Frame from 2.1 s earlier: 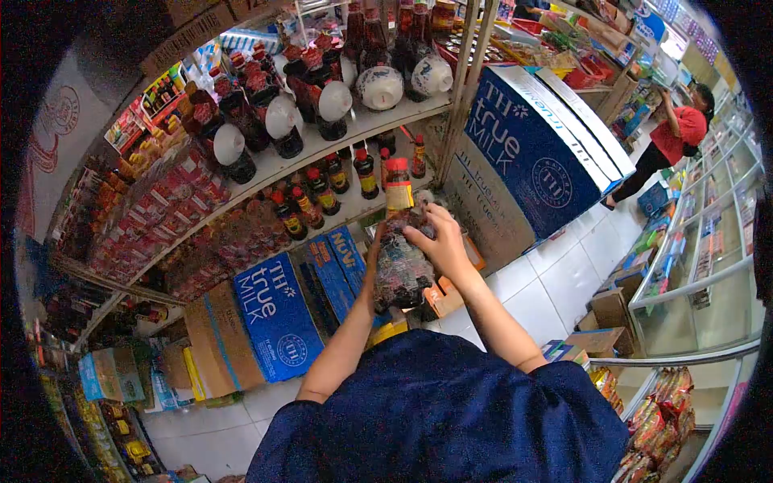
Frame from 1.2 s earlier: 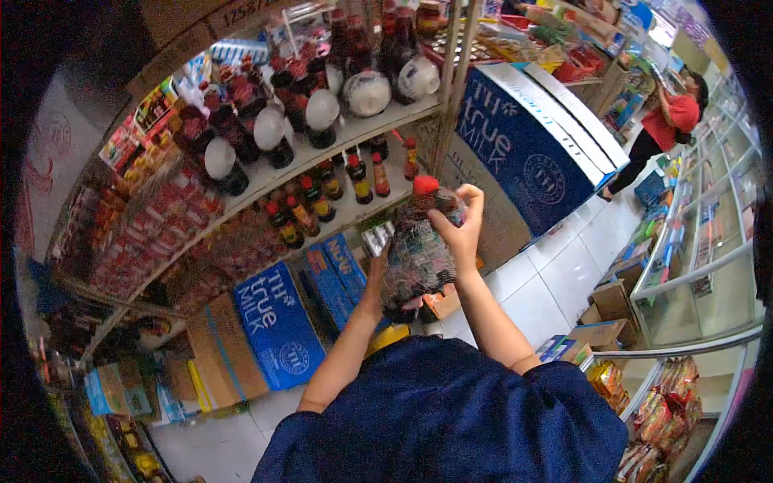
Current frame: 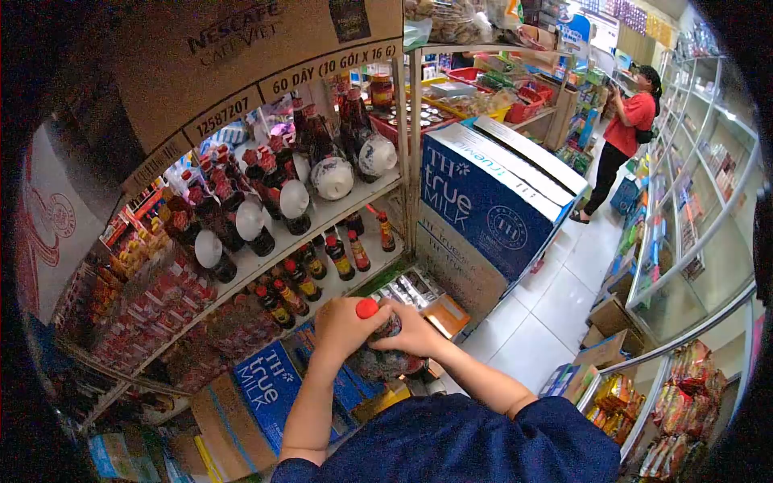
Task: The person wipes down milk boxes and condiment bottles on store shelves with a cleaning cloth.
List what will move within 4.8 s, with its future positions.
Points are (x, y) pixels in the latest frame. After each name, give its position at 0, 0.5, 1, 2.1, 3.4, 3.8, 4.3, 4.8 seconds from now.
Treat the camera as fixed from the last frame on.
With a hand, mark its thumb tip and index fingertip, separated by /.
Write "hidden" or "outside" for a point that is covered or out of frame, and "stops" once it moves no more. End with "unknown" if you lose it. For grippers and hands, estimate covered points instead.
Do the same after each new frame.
gray patterned cleaning cloth: (386, 353) (391, 370) (413, 353) (495, 351) (463, 337) (410, 304) (374, 321) (369, 321)
red-capped chili sauce bottle: (372, 321) (349, 325) (383, 356) (387, 249) (374, 242) stops
left hand: (392, 312)/(371, 316) (336, 286)/(324, 299) (394, 345)/(373, 352) (385, 236)/(372, 241) (500, 252)/(499, 253) (489, 305)/(500, 302) (393, 348)/(376, 337) (391, 346)/(376, 339)
right hand: (374, 343)/(375, 310) (389, 362)/(370, 323) (392, 355)/(382, 349) (501, 343)/(503, 345) (465, 332)/(465, 332) (413, 304)/(410, 290) (376, 329)/(363, 318) (374, 322)/(362, 314)

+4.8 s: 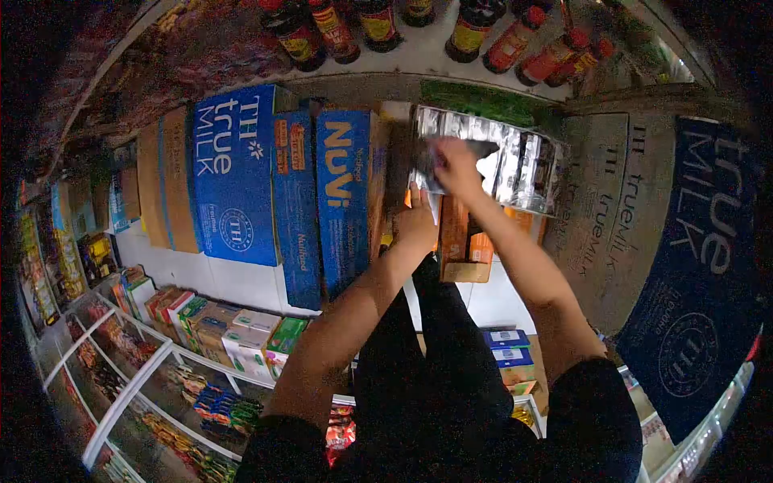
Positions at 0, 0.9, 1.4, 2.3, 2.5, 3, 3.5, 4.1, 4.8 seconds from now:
gray patterned cleaning cloth: (435, 159) (462, 179) (486, 172) (517, 179) (535, 136) (525, 184) (478, 167) (387, 140) (366, 166)
blue and brown NuVi carton: (332, 203) (332, 203) (332, 203) (332, 203) (332, 203) (332, 203) (332, 203) (330, 204) (281, 190)
left hand: (430, 220)/(421, 188) (438, 228)/(419, 188) (438, 229)/(420, 188) (437, 230)/(419, 191) (437, 228)/(420, 188) (437, 232)/(420, 191) (453, 208)/(444, 204) (334, 148)/(331, 104) (231, 156)/(226, 112)
right hand: (440, 166)/(433, 142) (467, 195)/(451, 180) (492, 183)/(485, 164) (525, 189)/(525, 168) (537, 144)/(544, 123) (530, 197)/(534, 170) (482, 177)/(504, 156) (377, 146)/(403, 128) (357, 173)/(373, 162)

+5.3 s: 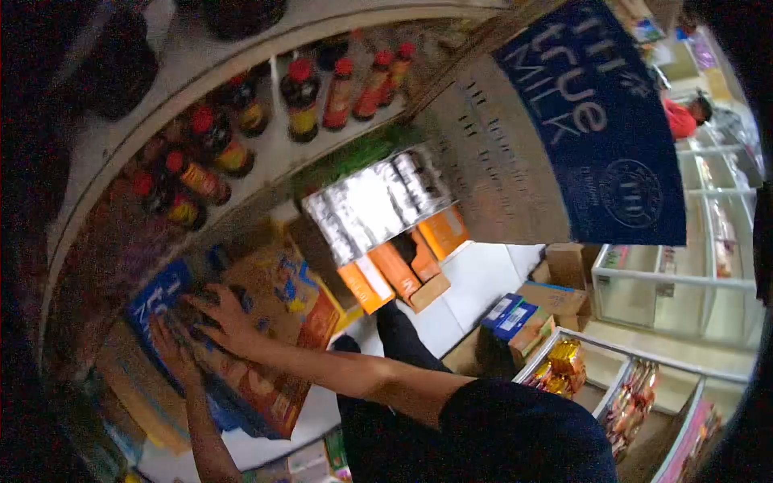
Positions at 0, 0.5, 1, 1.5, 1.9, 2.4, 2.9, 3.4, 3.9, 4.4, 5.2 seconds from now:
gray patterned cleaning cloth: (211, 309) (270, 339) (311, 290) (268, 376) (323, 335) (189, 389) (252, 433) (239, 422) (289, 416) (275, 409) (319, 305)
blue and brown NuVi carton: (256, 338) (249, 340) (239, 355) (240, 354) (242, 355) (237, 359) (234, 347) (256, 343) (297, 324) (272, 366) (320, 304)
left hand: (180, 339)/(156, 315) (174, 336)/(160, 323) (172, 329)/(145, 318) (170, 331)/(148, 319) (166, 329)/(145, 317) (171, 347)/(169, 336) (252, 423)/(250, 406) (280, 418)/(271, 403) (329, 407)/(308, 392) (286, 413)/(261, 399) (324, 309)/(311, 303)
right hand: (204, 321)/(196, 292) (268, 345)/(276, 319) (300, 285)/(306, 273) (275, 389)/(274, 363) (316, 336)/(324, 324) (217, 395)/(180, 379) (262, 422)/(233, 420) (245, 418)/(221, 406) (284, 421)/(273, 394) (285, 406)/(262, 376) (350, 343)/(335, 314)

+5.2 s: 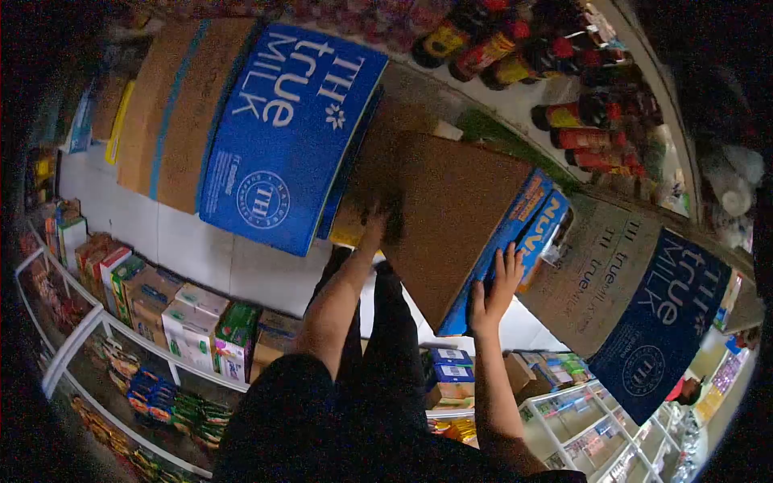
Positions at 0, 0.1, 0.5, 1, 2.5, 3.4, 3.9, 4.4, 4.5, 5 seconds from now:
gray patterned cleaning cloth: (386, 215) (418, 224) (467, 184) (471, 193) (457, 136) (548, 199) (523, 255) (446, 311) (433, 341) (410, 338)
blue and brown NuVi carton: (477, 229) (480, 230) (485, 236) (498, 247) (511, 252) (510, 261) (503, 260) (482, 251) (472, 271) (462, 236)
left hand: (387, 221)/(383, 206) (412, 236)/(407, 207) (472, 192)/(463, 165) (478, 196)/(467, 168) (482, 145)/(474, 139) (543, 215)/(558, 198) (515, 281)/(537, 260) (470, 293)/(461, 274) (481, 291)/(490, 263) (504, 213)/(535, 184)
right hand: (477, 279)/(499, 251) (478, 279)/(500, 251) (477, 281)/(499, 253) (475, 283)/(498, 255) (491, 289)/(507, 262) (485, 289)/(502, 261) (474, 293)/(506, 269) (446, 319)/(479, 314) (437, 346)/(464, 345) (422, 345)/(432, 339)

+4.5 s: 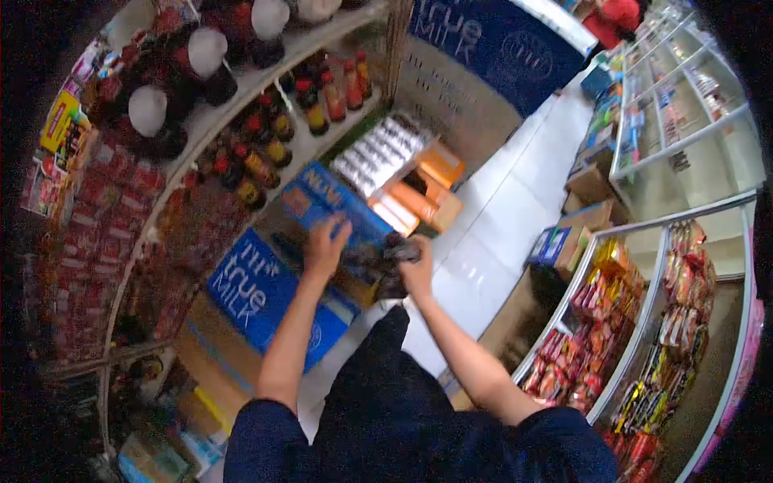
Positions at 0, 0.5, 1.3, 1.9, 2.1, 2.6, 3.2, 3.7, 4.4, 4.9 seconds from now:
gray patterned cleaning cloth: (394, 263) (412, 278) (386, 236) (376, 244) (353, 226) (353, 248) (359, 257) (358, 276) (361, 273) (358, 238)
blue and brown NuVi carton: (336, 227) (338, 222) (332, 204) (321, 207) (323, 202) (325, 203) (327, 203) stops
left hand: (345, 225)/(342, 213) (330, 193)/(316, 169) (307, 159)/(298, 137) (293, 156)/(289, 134) (297, 154)/(292, 133) (295, 151)/(290, 129) (299, 146)/(291, 126) (300, 145)/(293, 128) (308, 151)/(298, 133) (307, 153)/(299, 133)
right hand: (400, 262)/(410, 241) (418, 271)/(426, 262) (386, 233)/(401, 225) (374, 237)/(383, 235) (356, 227)/(370, 220) (346, 249)/(360, 239) (357, 254)/(365, 246) (364, 260)/(369, 258) (363, 265)/(370, 261) (353, 245)/(371, 228)

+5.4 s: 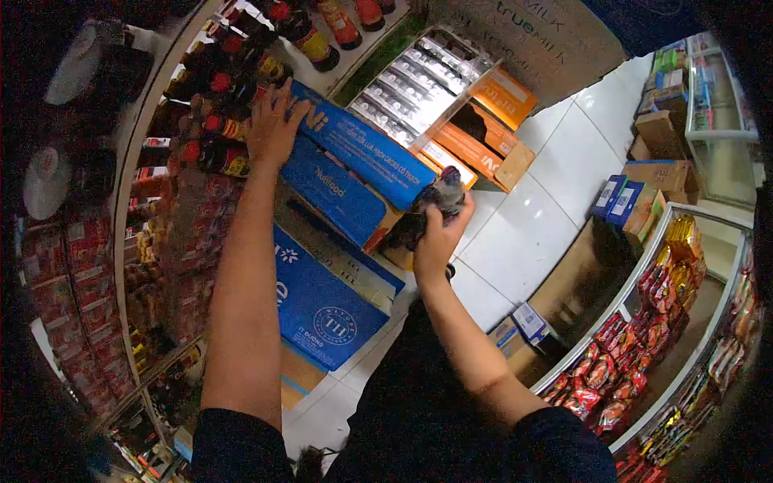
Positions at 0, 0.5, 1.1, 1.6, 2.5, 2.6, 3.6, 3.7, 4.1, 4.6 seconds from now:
gray patterned cleaning cloth: (437, 203) (462, 290) (378, 223) (312, 159) (357, 282) (357, 280) (396, 278) (392, 276) (294, 191) (415, 285)
blue and brown NuVi carton: (350, 173) (369, 197) (363, 221) (363, 217) (316, 240) (315, 239) (347, 226) (346, 223) (353, 236) (338, 226)
left hand: (306, 105)/(287, 78) (324, 132)/(298, 101) (305, 153)/(279, 136) (286, 150)/(275, 143) (389, 292)/(354, 253) (371, 282)/(346, 253) (401, 286)/(385, 273) (391, 277)/(376, 263) (307, 205)/(286, 191) (420, 290)/(416, 271)
right hand: (433, 205)/(454, 188) (466, 282)/(466, 274) (409, 231)/(382, 207) (340, 167)/(315, 145) (400, 281)/(393, 256) (404, 275)/(408, 246) (413, 268)/(425, 223) (411, 266)/(424, 223) (408, 260)/(425, 221) (436, 251)/(451, 214)

